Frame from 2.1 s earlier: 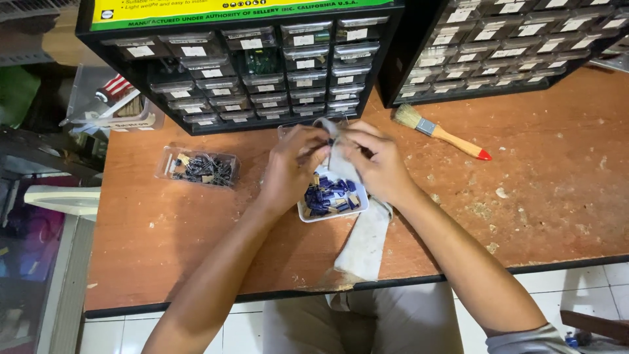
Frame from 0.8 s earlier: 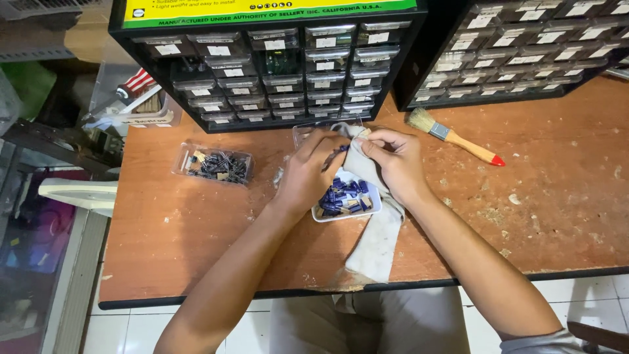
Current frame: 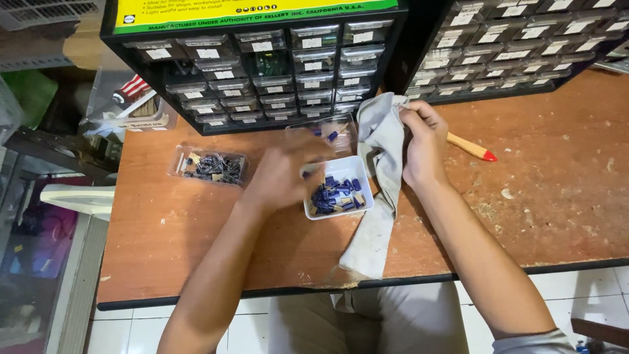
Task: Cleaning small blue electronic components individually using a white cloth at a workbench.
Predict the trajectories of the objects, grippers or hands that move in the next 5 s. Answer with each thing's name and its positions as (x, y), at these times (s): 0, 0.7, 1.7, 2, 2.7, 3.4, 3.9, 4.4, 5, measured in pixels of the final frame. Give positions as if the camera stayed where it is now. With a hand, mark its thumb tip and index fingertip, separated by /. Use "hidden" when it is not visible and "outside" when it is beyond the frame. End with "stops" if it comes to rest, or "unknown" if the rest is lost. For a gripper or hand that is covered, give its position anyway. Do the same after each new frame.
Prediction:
white cloth: (384, 187) (382, 188) (383, 206) stops
small blue capacitor: hidden hidden (321, 137) (304, 146) (308, 155) (305, 156) (303, 152) (303, 157) (299, 157)
left hand: (327, 168)/(335, 156) (333, 192)/(338, 179) (322, 143)/(323, 125) (305, 134)/(317, 135) (337, 156)/(338, 154) (330, 156)/(330, 148) (329, 159)/(331, 153) (332, 153)/(332, 149) (329, 149)/(329, 146)
right hand: (399, 111)/(399, 112) (387, 115)/(387, 117) (350, 153)/(353, 133) (352, 148)/(354, 132) (352, 152)/(349, 142) (353, 154)/(347, 144) (347, 159)/(345, 146) (342, 155)/(342, 140) (342, 162)/(342, 143)

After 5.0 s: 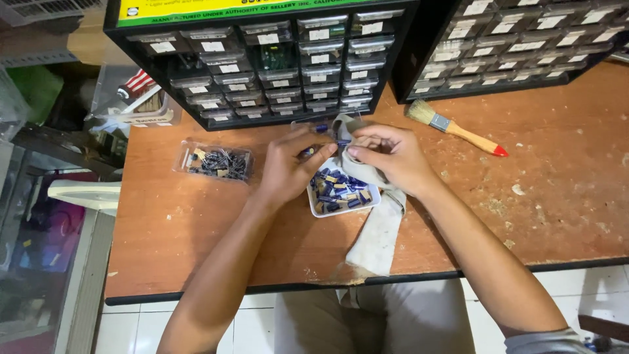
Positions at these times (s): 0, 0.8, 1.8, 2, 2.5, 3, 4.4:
small blue capacitor: (343, 144) (344, 139) (354, 126) (355, 125) (354, 125) (354, 127) (349, 134)
small blue capacitor: (307, 152) (318, 151) (318, 140) (318, 138) (315, 132) (319, 133) (316, 145)
left hand: (337, 144)/(337, 141) (336, 144)/(338, 143) (342, 130)/(345, 123) (344, 129)/(344, 123) (338, 126)/(337, 119) (339, 125)/(341, 123) (343, 138)/(342, 131)
right hand: (350, 158)/(350, 139) (341, 149)/(345, 132) (357, 132)/(362, 116) (359, 132)/(363, 117) (358, 131)/(361, 118) (361, 131)/(364, 119) (348, 137)/(354, 129)

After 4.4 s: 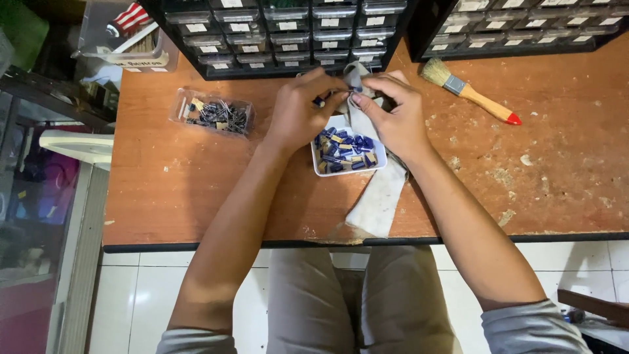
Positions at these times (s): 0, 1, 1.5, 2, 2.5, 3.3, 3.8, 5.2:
small blue capacitor: (355, 90) (358, 86) (355, 89) (353, 93) (354, 94) (334, 84) (351, 83) (347, 94)
left hand: (348, 95)/(348, 87) (347, 92)/(350, 85) (347, 92)/(348, 85) (349, 92)/(352, 89) (346, 93)/(348, 89) (343, 90)/(349, 78) (347, 89)/(348, 76) (348, 89)/(338, 102)
right hand: (353, 95)/(361, 86) (361, 87)/(365, 78) (353, 93)/(358, 89) (348, 98)/(352, 91) (360, 94)/(361, 93) (353, 98)/(357, 93) (362, 86)/(363, 78) (348, 108)/(354, 90)

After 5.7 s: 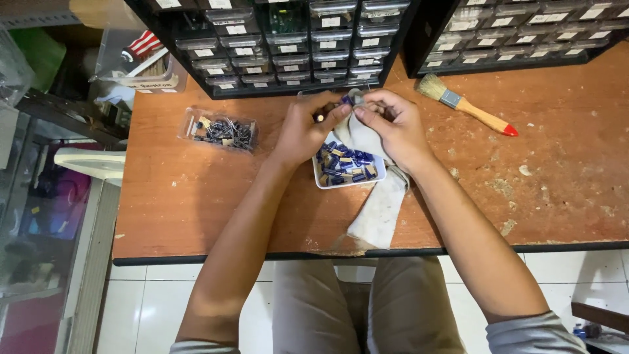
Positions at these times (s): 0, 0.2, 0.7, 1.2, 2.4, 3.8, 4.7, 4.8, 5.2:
small blue capacitor: (319, 116) (321, 118) (329, 123) (319, 115) (358, 113) (346, 112) stops
left hand: (349, 105)/(349, 100) (354, 109)/(354, 115) (357, 114)/(348, 117) (345, 114)/(336, 114) (351, 115)/(352, 121) (350, 129)/(343, 136) (351, 129)/(350, 132) (348, 123)/(349, 126) (349, 119)/(348, 122)
right hand: (354, 111)/(360, 100) (344, 123)/(351, 106) (353, 114)/(358, 108) (371, 95)/(380, 80) (360, 107)/(360, 101) (364, 125)/(362, 115) (362, 129)/(360, 114) (358, 130)/(357, 114) (355, 130)/(355, 112)

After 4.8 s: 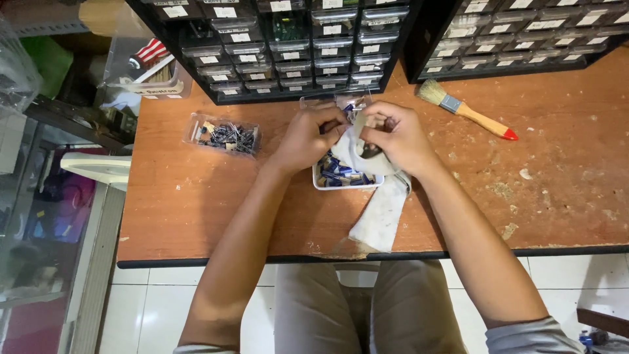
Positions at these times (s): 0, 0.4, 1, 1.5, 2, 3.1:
left hand: (349, 128)/(350, 131) (350, 124)/(349, 127) (351, 116)/(352, 127) (349, 121)/(346, 117) (347, 112)/(348, 110) (353, 117)/(359, 116)
right hand: (359, 135)/(358, 119) (356, 134)/(356, 116) (362, 135)/(360, 118) (367, 127)/(366, 114) (370, 122)/(369, 115) (364, 116)/(365, 109)

